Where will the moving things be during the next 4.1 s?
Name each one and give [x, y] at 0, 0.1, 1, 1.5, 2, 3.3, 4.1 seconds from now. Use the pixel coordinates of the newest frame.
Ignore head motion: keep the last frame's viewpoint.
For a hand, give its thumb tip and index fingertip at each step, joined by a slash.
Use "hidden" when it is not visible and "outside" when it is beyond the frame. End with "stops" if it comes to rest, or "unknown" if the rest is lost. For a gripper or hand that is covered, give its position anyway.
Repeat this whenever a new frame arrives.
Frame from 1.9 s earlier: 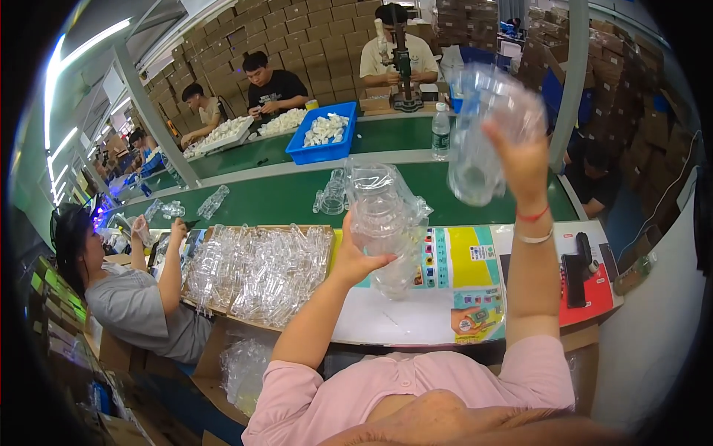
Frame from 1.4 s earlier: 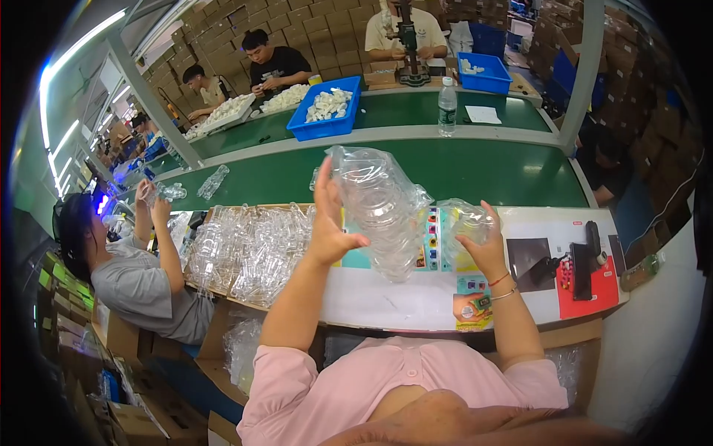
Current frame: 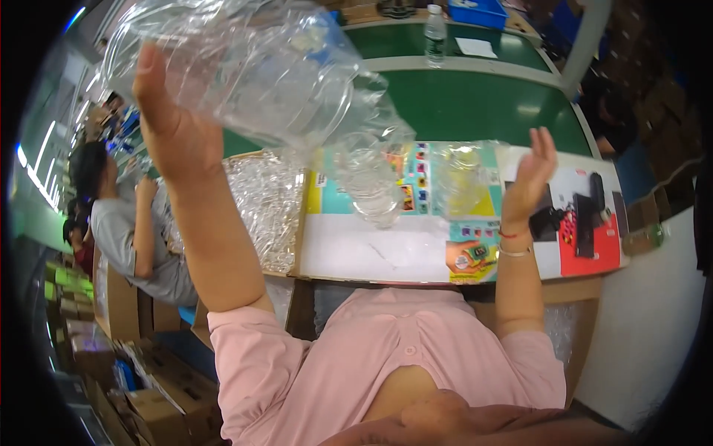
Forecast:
clear glass figurine body: [267, 84] [264, 87] [272, 153] [321, 194] [313, 194] stops
clear glass figurine body: [365, 163] [365, 163] [365, 163] [365, 163] [365, 163] [313, 108] [348, 154]
clear plastic bag: hidden hidden [339, 125] [328, 135] [524, 67] [422, 223] [547, 193]
clear plastic bag: [251, 67] [248, 74] [259, 145] [258, 169] [257, 195] [227, 169] hidden
left hand: [152, 63]/[175, 34] [139, 67]/[168, 36] [266, 144]/[252, 124] [312, 182]/[305, 164] [187, 157]/[193, 137] [311, 20]/outside [341, 156]/[341, 122]
right hand: [519, 154]/[529, 127] [516, 156]/[539, 121] [369, 187]/[398, 88] [345, 179]/[341, 103] [589, 25]/[590, 5] [375, 188]/[367, 158] [639, 205]/[617, 212]

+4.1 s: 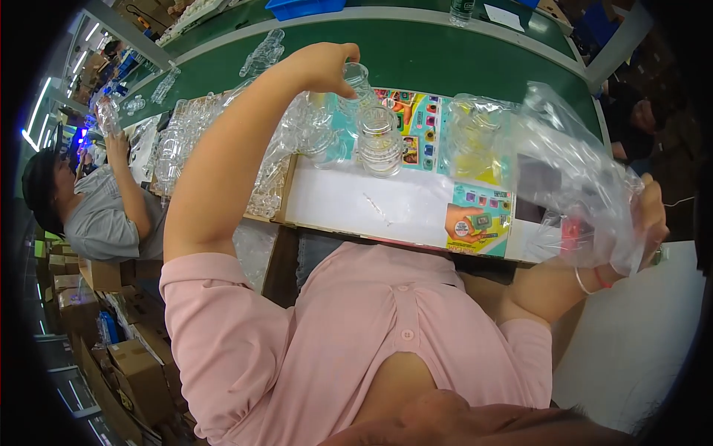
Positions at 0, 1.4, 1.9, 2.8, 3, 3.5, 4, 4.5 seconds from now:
clear glass figurine body: [475, 132] [475, 132] [480, 134] [472, 142] [491, 134] stops
clear plastic bag: [574, 178] [175, 128] hidden hidden hidden hidden hidden hidden
clear plastic bag: [485, 115] [188, 126] hidden hidden hidden hidden hidden hidden
left hand: [348, 96]/[353, 60] [121, 145]/[113, 125] [267, 292]/[263, 286] [222, 257]/[232, 253] [216, 230]/[220, 228] [195, 175]/[190, 176] [198, 172]/[196, 173] [199, 169]/[197, 170]
right hand: [662, 222]/[639, 221] [592, 108]/[598, 77] [470, 141]/[496, 100] [476, 154]/[498, 103] [508, 135]/[518, 98] [553, 175]/[569, 152] [587, 234]/[601, 231] [573, 222]/[585, 220]

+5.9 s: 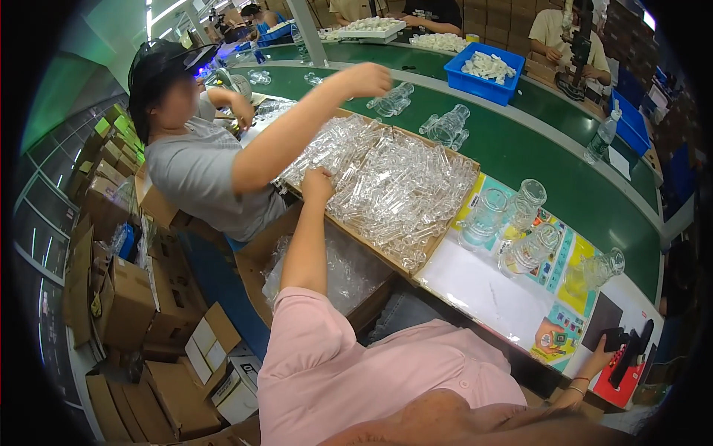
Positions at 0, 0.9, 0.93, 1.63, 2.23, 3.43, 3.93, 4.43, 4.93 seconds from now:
clear glass figurine with arms: [447, 126] [447, 126] [447, 126] [447, 126] [447, 126] [447, 126] [447, 126] [421, 100] [452, 101]
small clear glass arm piece: hidden [306, 198] [305, 200] [494, 292] [482, 292] [490, 282] stops
black glue bottle: [614, 339] [614, 339] [614, 339] [614, 339] [616, 356] [572, 332] [564, 342] [559, 345] [558, 346]
left hand: [326, 180]/[328, 178] [313, 197]/[308, 187] [314, 199]/[308, 189] [492, 289]/[496, 280] [472, 294]/[472, 288] [472, 290]/[479, 276] [415, 114]/[415, 109] [401, 108]/[403, 105] [426, 109]/[428, 107]
right hand: [607, 335]/[612, 334] [606, 333]/[614, 333] [606, 333]/[614, 333] [608, 331]/[615, 331] [616, 349]/[624, 347] [559, 334]/[577, 321] [552, 339]/[560, 334] stops

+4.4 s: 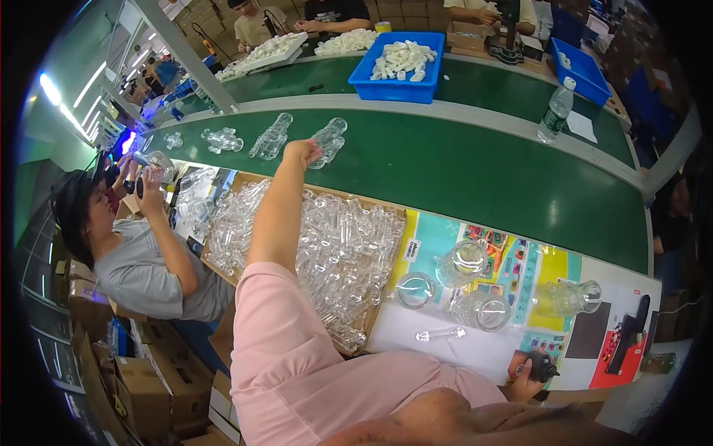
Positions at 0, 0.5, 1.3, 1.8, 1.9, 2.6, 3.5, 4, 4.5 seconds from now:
clear glass figurine with arms: [326, 143] [357, 144] [457, 219] [449, 225] stops
small clear glass arm piece: [440, 333] [440, 333] [440, 333] [440, 333] [440, 333] [440, 333] [462, 390] [465, 400] [465, 397]
black glue bottle: [541, 367] [541, 369] [540, 369] [539, 366] [539, 365] [545, 360] [535, 405] [535, 411] [511, 431]
left hand: [318, 143]/[320, 138] [338, 149]/[341, 143] [431, 212]/[443, 230] [419, 221]/[434, 244] [413, 223]/[427, 242] [344, 311]/[345, 317] [444, 396]/[450, 384] [445, 411]/[445, 400] [445, 409]/[445, 398]
right hand: [531, 364]/[540, 356] [530, 365]/[542, 357] [527, 365]/[541, 357] [528, 363]/[543, 353] [529, 363]/[544, 353] [530, 359]/[545, 349] [529, 426]/[560, 396] [564, 419]/[556, 390] outside/[531, 409]

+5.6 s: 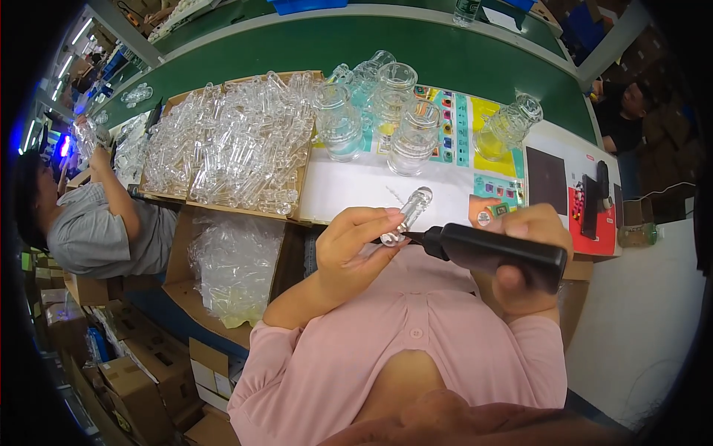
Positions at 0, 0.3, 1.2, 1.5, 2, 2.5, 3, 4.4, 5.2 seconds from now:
small clear glass arm piece: [407, 215] [408, 223] [401, 238] [396, 233] [372, 202] [367, 168] stops
small clear glass arm piece: hidden hidden hidden hidden hidden hidden [233, 175] [423, 204] [410, 219]
black glue bottle: [496, 255] [485, 275] [485, 282] [483, 275] [500, 177] [506, 188] [512, 185] [505, 252] [498, 276]
left hand: [400, 240]/[398, 216] [400, 242]/[395, 210] [399, 254]/[385, 217] [396, 247]/[381, 213] [372, 220]/[356, 206] [370, 189]/[354, 173] [241, 171]/[227, 166] [403, 243]/[393, 216] [398, 238]/[397, 214]
right hand: [481, 275]/[507, 229] [473, 314]/[503, 262] [470, 320]/[505, 277] [472, 320]/[503, 266] [521, 164]/[508, 162] [525, 177]/[512, 171] [531, 176]/[517, 172] [501, 267]/[533, 221] [482, 307]/[522, 270]

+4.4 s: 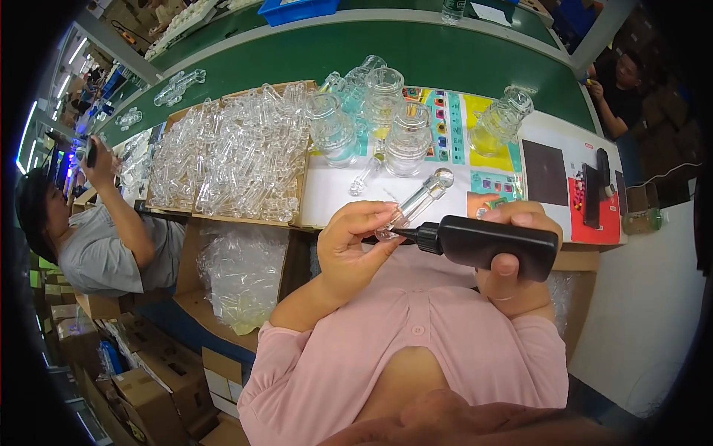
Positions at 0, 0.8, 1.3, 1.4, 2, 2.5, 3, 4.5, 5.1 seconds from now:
clear glass figurine body: [407, 139] [407, 139] [407, 139] [407, 139] [407, 139] [407, 139] [407, 139] [405, 190] [424, 193]
small clear glass arm piece: [414, 204] [403, 219] [395, 237] [393, 233] [404, 225] [414, 223] [434, 222] [478, 203] [468, 219]
black glue bottle: [490, 245] [479, 270] [477, 290] [471, 292] [492, 260] [539, 173] [557, 196] [560, 191] [560, 191]
left hand: [398, 243]/[385, 217] [393, 238]/[389, 215] [394, 251]/[386, 218] [394, 250]/[384, 218] [392, 247]/[381, 224] [401, 228]/[394, 198] [431, 204]/[438, 202] [427, 254]/[402, 179] [429, 262]/[403, 189]
right hand: [490, 261]/[521, 214] [473, 301]/[508, 263] [467, 322]/[507, 294] [461, 323]/[499, 301] [486, 289]/[524, 237] [547, 191]/[538, 176] [550, 189]/[560, 185] [494, 197]/[482, 167] [469, 228]/[473, 193]

